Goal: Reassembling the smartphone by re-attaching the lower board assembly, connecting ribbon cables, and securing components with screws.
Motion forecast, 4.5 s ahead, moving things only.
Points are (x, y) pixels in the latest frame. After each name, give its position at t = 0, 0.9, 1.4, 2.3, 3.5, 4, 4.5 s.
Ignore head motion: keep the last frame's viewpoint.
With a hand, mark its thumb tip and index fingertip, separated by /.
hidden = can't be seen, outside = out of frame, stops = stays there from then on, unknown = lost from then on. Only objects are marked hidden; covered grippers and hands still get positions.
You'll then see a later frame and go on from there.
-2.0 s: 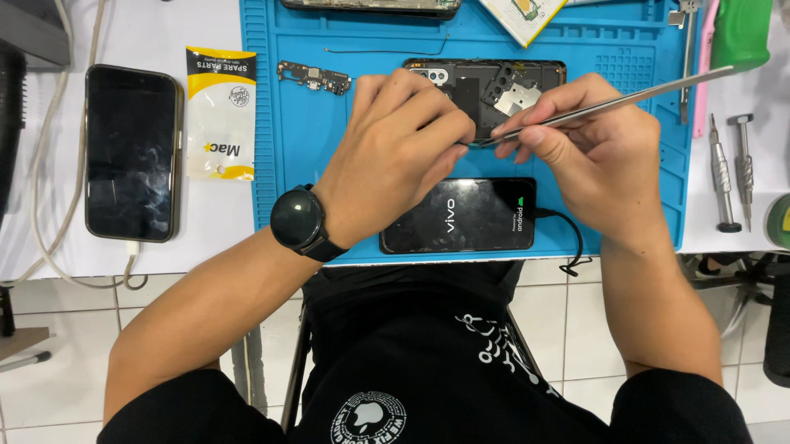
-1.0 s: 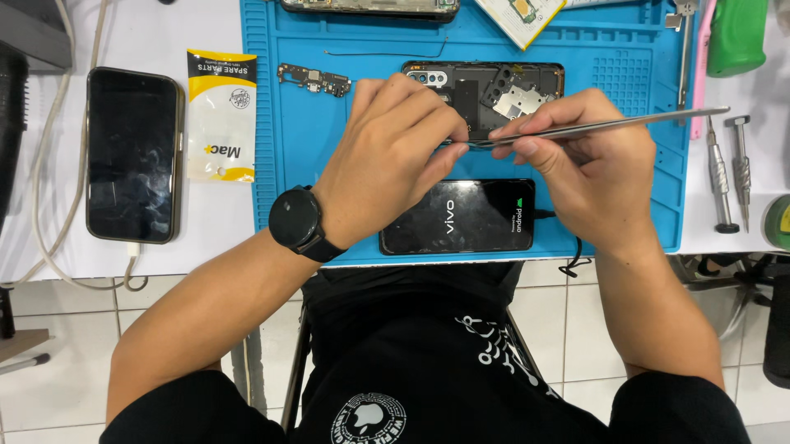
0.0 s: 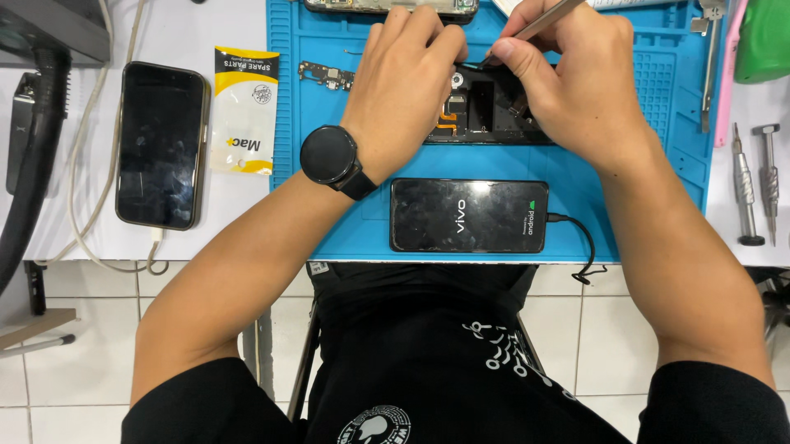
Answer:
metal tweezers: (546, 19) (547, 16) (559, 16) (579, 21) hidden hidden hidden
left hand: (428, 72)/(452, 66) (449, 66)/(454, 70) (443, 69)/(455, 69) (449, 65)/(456, 65) (462, 65)/(465, 59) (465, 69)/(463, 63) (434, 46)/(440, 55)
right hand: (500, 49)/(510, 47) (492, 50)/(501, 50) (506, 49)/(512, 43) (515, 57)/(519, 49) unknown

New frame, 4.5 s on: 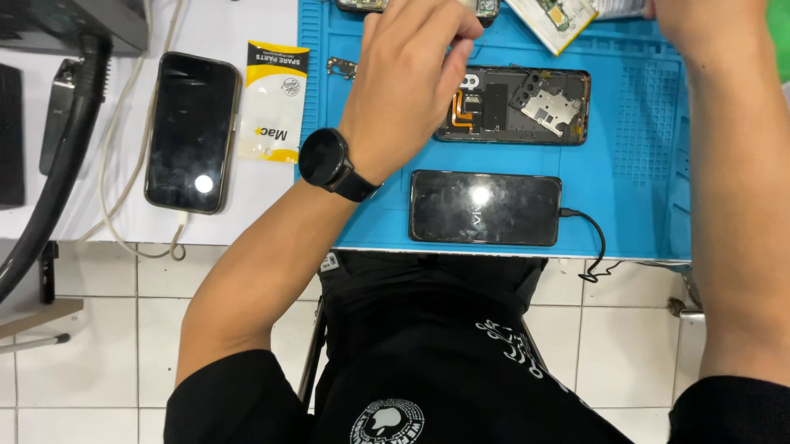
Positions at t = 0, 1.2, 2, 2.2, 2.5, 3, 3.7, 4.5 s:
phone back cover with orange ribbon cable: (511, 105) (509, 107) (643, 114) (628, 124) (624, 133) (601, 135) (591, 134) (563, 118)
SIM card tray: hidden hidden (532, 76) (532, 76) hidden hidden hidden (360, 130)
left hand: (460, 45)/(467, 53) (451, 155)/(462, 65) (461, 100)/(478, 81) (496, 66)/(509, 77) (534, 64)/(536, 73) (523, 54)/(524, 58) (524, 40)/(525, 61) (352, 136)/(359, 134)
right hand: outside/(657, 16) (526, 169)/(528, 74) (642, 176)/(683, 100) (631, 188)/(664, 111) (626, 196)/(654, 127) (602, 195)/(628, 129) (597, 193)/(616, 130) (569, 177)/(586, 110)

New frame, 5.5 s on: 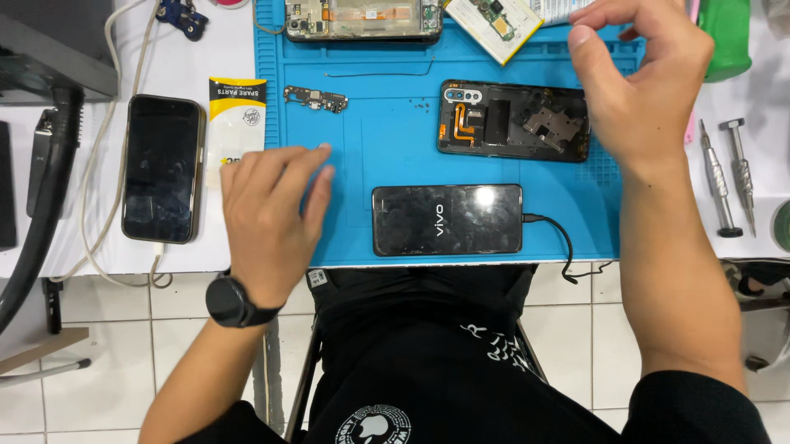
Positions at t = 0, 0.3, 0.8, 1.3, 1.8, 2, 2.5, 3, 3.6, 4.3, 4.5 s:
opened Vivo smartphone: (447, 220) (447, 220) (451, 220) (459, 231) (446, 275) (446, 279) (449, 282) (449, 281) (447, 278) (459, 277) (463, 278)
left hand: (328, 173)/(328, 157) (431, 275)/(387, 186) (427, 265)/(393, 183) (418, 256)/(402, 200) (408, 313)/(400, 259) (422, 312)/(401, 267) (411, 269)/(409, 271) (415, 268)/(410, 267) (420, 318)/(409, 282) (424, 293)/(419, 284) (422, 281)/(419, 284)
right hand: (587, 36)/(585, 37) (597, 32)/(591, 33) (593, 37)/(584, 46) (482, 236)/(476, 197) (478, 308)/(473, 280) (479, 315)/(474, 284) (477, 310)/(474, 287) (476, 306)/(474, 286) (477, 313)/(472, 282) (499, 318)/(491, 269) (517, 284)/(528, 267)

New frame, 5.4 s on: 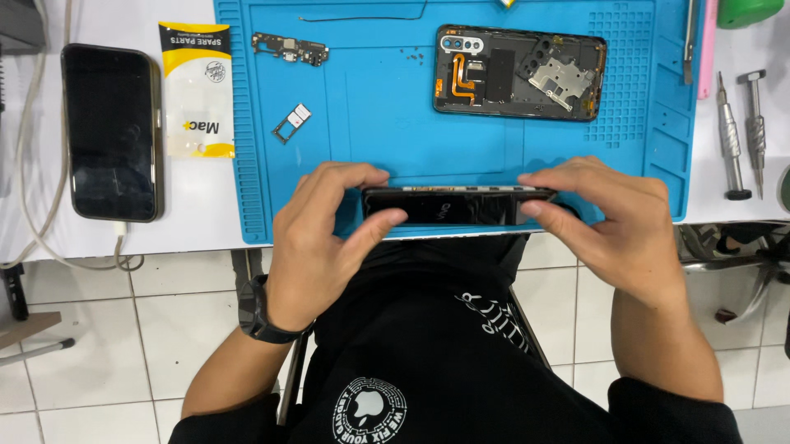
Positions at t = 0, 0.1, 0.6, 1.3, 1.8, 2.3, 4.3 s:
opened Vivo smartphone: (458, 206) (454, 201) (464, 149) (450, 187) stops
left hand: (403, 221)/(383, 187) (380, 201)/(378, 176) (378, 152)/(379, 136) (383, 233)/(384, 222) (387, 236)/(385, 221) (389, 233)/(388, 219) (449, 226)/(436, 174)
right hand: (526, 214)/(530, 193) (526, 203)/(526, 178) (534, 153)/(544, 136) (519, 214)/(522, 208) (512, 217)/(513, 209) (722, 159)/(749, 144) unknown

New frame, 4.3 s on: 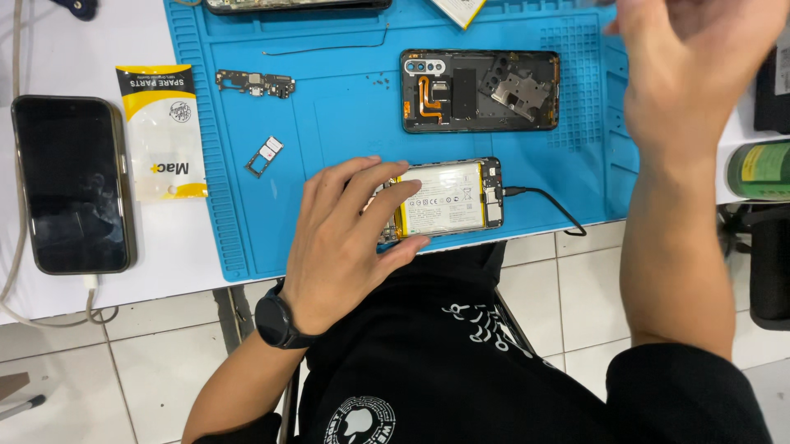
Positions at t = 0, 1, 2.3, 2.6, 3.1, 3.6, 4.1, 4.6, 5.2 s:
silver precision screwdriver with black cap: hidden (578, 92) (518, 167) (511, 154) (602, 171) (582, 184) (555, 185) (547, 184) (548, 182)
left hand: (431, 241)/(413, 192) (438, 200)/(428, 177) (421, 193)/(418, 203) (421, 197)/(418, 200) (422, 195)/(423, 197) (434, 196)/(427, 198) (434, 197)/(423, 204) (436, 199)/(421, 211) (440, 202)/(419, 214)

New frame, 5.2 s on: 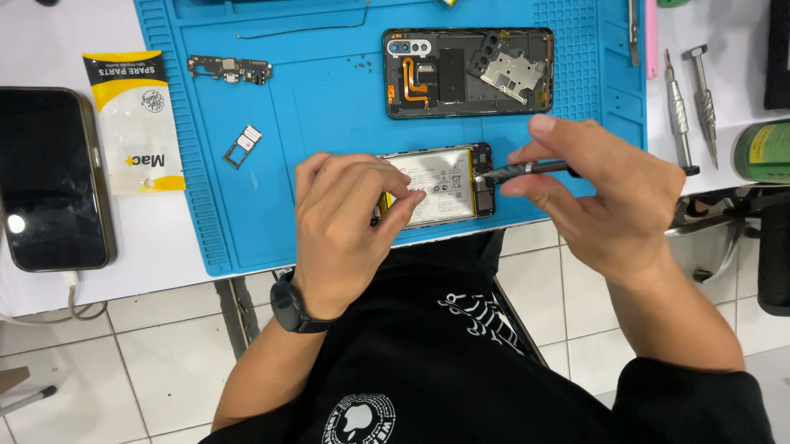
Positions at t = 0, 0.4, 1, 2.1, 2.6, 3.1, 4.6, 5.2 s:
silver precision screwdriver with black cap: (533, 169) (528, 172) (533, 167) (533, 171) (527, 169) (531, 171) (469, 207) (575, 174)
left hand: (422, 192)/(399, 205) (422, 192)/(398, 206) (417, 190)/(397, 206) (420, 192)/(393, 210) (419, 192)/(390, 213) (418, 192)/(389, 214) (405, 199)/(389, 212) (431, 202)/(401, 196)
right hand: (512, 184)/(545, 137) (503, 190)/(533, 138) (507, 184)/(533, 146) (494, 190)/(547, 147) (506, 179)/(543, 135) (501, 186)/(556, 141) (439, 229)/(503, 185) (545, 170)/(629, 150)

